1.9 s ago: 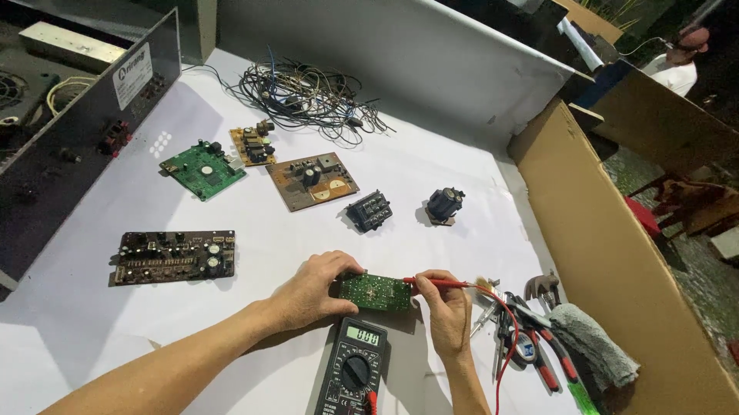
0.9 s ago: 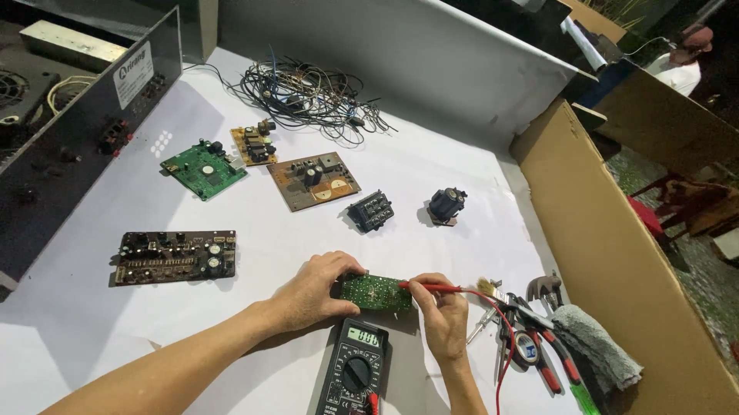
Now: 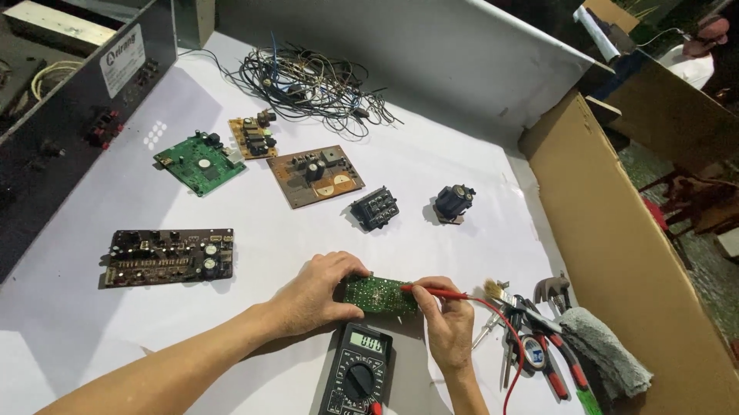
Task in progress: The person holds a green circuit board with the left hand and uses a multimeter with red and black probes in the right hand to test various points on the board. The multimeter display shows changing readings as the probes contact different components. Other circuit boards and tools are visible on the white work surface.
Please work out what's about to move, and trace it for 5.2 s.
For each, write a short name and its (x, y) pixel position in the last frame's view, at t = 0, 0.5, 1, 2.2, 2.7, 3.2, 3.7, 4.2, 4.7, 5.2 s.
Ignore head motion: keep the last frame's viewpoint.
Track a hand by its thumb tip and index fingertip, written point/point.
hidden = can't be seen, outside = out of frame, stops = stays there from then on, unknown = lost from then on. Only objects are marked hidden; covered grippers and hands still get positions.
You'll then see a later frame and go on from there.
right hand: (417, 289)/(414, 288) (420, 290)/(416, 290) (421, 290)/(417, 292) (428, 291)/(423, 295) stops

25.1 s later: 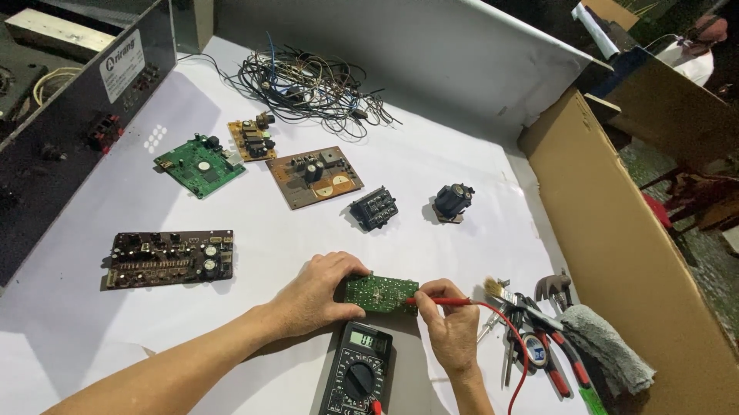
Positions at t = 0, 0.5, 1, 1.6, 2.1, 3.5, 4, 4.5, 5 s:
red multimeter probe: (439, 301) (436, 300) (436, 300) (445, 300) (446, 301) (423, 299) stops
right hand: (420, 294)/(417, 299) (418, 294)/(417, 300) (418, 291)/(417, 299) (424, 293)/(422, 298) (425, 291)/(423, 300) (405, 297)/(397, 295) (412, 292)/(404, 293) (411, 288)/(402, 295) (411, 293)/(401, 300)

